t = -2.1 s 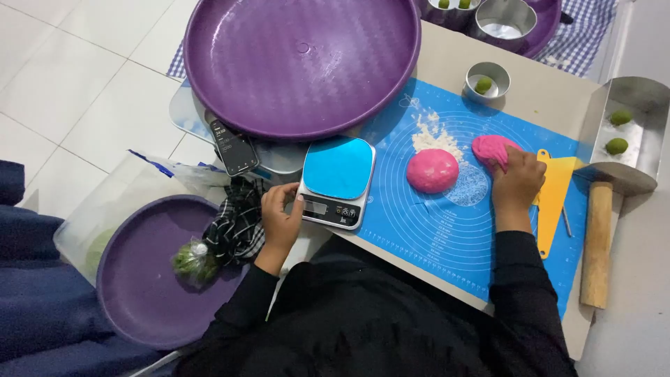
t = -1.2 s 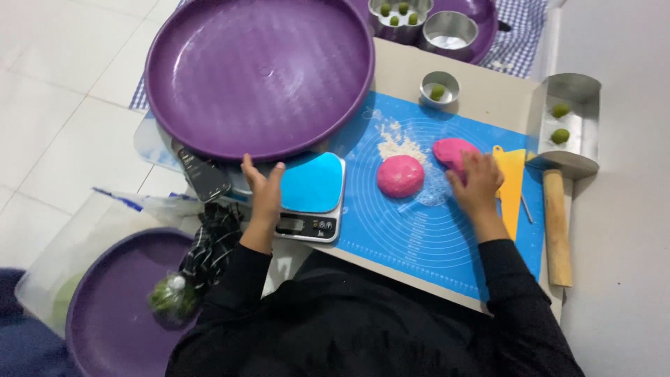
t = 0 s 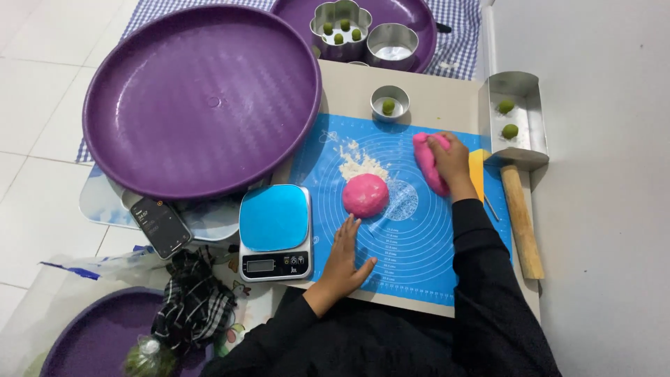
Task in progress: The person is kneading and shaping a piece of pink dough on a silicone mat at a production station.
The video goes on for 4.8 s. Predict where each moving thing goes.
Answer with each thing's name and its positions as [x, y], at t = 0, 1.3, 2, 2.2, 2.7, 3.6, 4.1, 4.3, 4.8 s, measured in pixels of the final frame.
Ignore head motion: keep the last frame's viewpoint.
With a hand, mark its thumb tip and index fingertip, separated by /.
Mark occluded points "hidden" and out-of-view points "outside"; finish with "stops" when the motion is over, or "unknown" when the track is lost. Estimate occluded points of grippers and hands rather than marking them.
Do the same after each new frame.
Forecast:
large lump of pink dough: [430, 161] [407, 272] [414, 257] [399, 257] [391, 240] [401, 226] stops
left hand: [377, 259]/[360, 219] [415, 283]/[417, 244] [397, 243]/[412, 240] [382, 230]/[412, 241] [396, 247]/[388, 215] [353, 228]/[352, 213] [353, 232]/[354, 218] stops
right hand: [427, 138]/[431, 137] [415, 275]/[408, 218] [408, 224]/[417, 205] [411, 286]/[399, 218] [400, 215]/[403, 185] [362, 176]/[347, 173] [390, 168]/[390, 169] [391, 151]/[388, 150] [404, 176]/[397, 167]

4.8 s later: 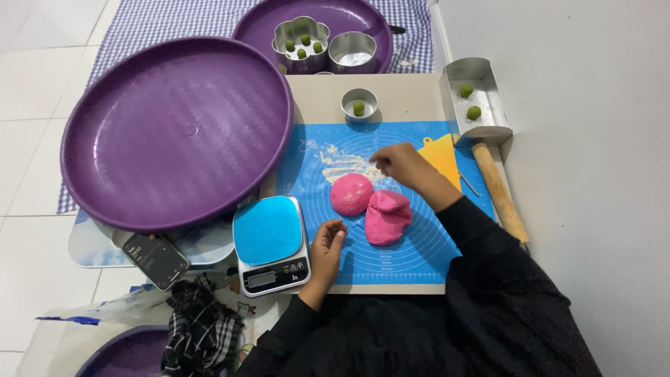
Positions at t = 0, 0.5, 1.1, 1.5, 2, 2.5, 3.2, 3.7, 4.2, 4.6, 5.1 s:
large lump of pink dough: [387, 218] [382, 222] [379, 226] [383, 224] [383, 224] [383, 224] [384, 228] [404, 219] [418, 222] [405, 222] [408, 221]
left hand: [340, 232]/[341, 221] [341, 231]/[341, 221] [344, 233]/[345, 222] [344, 232]/[345, 221] [343, 232]/[343, 220] [342, 234]/[344, 224] [342, 233]/[344, 224] [347, 235]/[348, 225] [421, 221]/[420, 197] [429, 265]/[419, 211] [410, 253]/[394, 202]
right hand: [381, 170]/[373, 163] [377, 214]/[372, 193] [378, 230]/[374, 206] [342, 167]/[354, 150] [334, 170]/[331, 167] [350, 149]/[344, 146] [401, 220]/[386, 213] [408, 214]/[393, 198] [388, 256]/[392, 219] [401, 180]/[393, 169] [372, 170]/[377, 171]

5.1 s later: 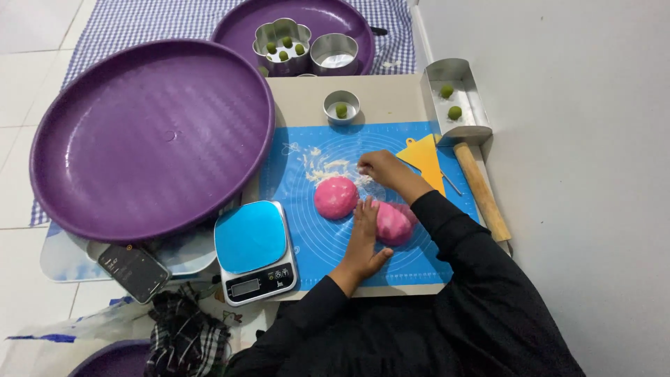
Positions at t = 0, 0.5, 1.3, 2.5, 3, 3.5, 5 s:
large lump of pink dough: [392, 222] [387, 222] [414, 216] [381, 235] [392, 242] [399, 244] [393, 272]
left hand: [394, 254]/[378, 203] [379, 247]/[365, 200] [410, 269]/[388, 208] [386, 237]/[372, 204] [387, 247]/[382, 206] [423, 268]/[380, 215] [378, 248]/[347, 196]
right hand: [357, 171]/[362, 172] [382, 231]/[377, 201] [435, 211]/[428, 201] [383, 228]/[381, 205] [366, 272]/[388, 239] [425, 226]/[414, 235] [408, 272]/[382, 263]

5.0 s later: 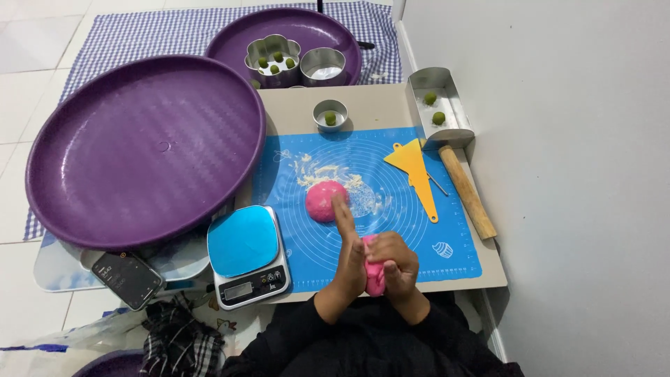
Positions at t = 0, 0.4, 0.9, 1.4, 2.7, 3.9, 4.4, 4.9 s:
large lump of pink dough: [374, 266] [385, 249] [375, 257] [379, 259] [330, 249] stops
round ball of pink dough: [326, 201] [326, 201] [326, 201] [326, 201] [326, 201] [356, 175] [359, 156] [363, 153]
left hand: [358, 243]/[331, 197] [415, 289]/[375, 205] [390, 246]/[386, 241] [376, 257]/[387, 225] [331, 235]/[326, 252] [341, 238]/[333, 244] [335, 236]/[340, 232] [338, 240]/[343, 240]
right hand: [391, 267]/[367, 261] [400, 244]/[392, 257] [399, 257]/[369, 229] [393, 228]/[369, 211] [337, 231]/[326, 199] [371, 158]/[360, 162] [351, 152]/[351, 145] [346, 219]/[336, 216]

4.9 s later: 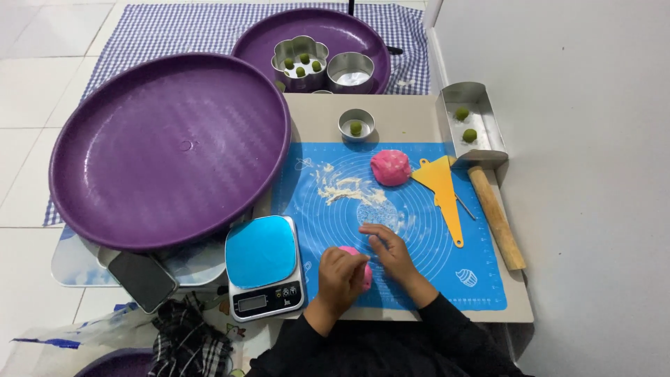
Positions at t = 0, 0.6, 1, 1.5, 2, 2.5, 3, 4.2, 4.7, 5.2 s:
large lump of pink dough: [356, 269] [372, 257] [392, 242] [388, 244] [387, 244] [387, 244] [385, 245] [385, 247] [381, 244] [391, 257]
digital kitchen scale with blue top: [265, 266] [265, 266] [265, 266] [263, 265] [259, 264] [261, 265] [260, 264] [294, 257] [284, 255] [283, 255]
left hand: [362, 261]/[368, 260] [383, 285]/[372, 224] [360, 278]/[336, 242] [343, 276]/[319, 240] [347, 288]/[325, 247] [299, 266]/[238, 229] [297, 261]/[237, 226] [329, 260]/[281, 219] [322, 258]/[269, 217] [402, 268]/[387, 231]
right hand: [370, 237]/[359, 231] [391, 235]/[366, 224] [408, 228]/[378, 222] [407, 229]/[375, 222] [406, 229]/[375, 223] [406, 230]/[375, 225] [404, 229]/[374, 226] [405, 228]/[372, 228] [413, 227]/[377, 218] [390, 246]/[387, 228]

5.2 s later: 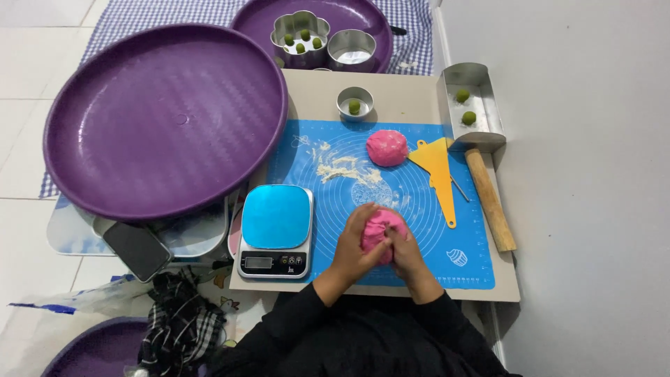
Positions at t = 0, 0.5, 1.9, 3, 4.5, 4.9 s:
large lump of pink dough: [382, 235] [388, 210] [337, 169] [381, 219] hidden [381, 198]
left hand: [393, 244]/[379, 208] [388, 227]/[384, 187] [334, 212]/[321, 192] [371, 223]/[345, 183] [392, 196]/[386, 172] [382, 192]/[368, 168]
right hand: [382, 223]/[380, 206] [389, 219]/[401, 185] [322, 155]/[332, 161] [386, 187]/[368, 211] [378, 224]/[392, 174] [369, 221]/[387, 173]

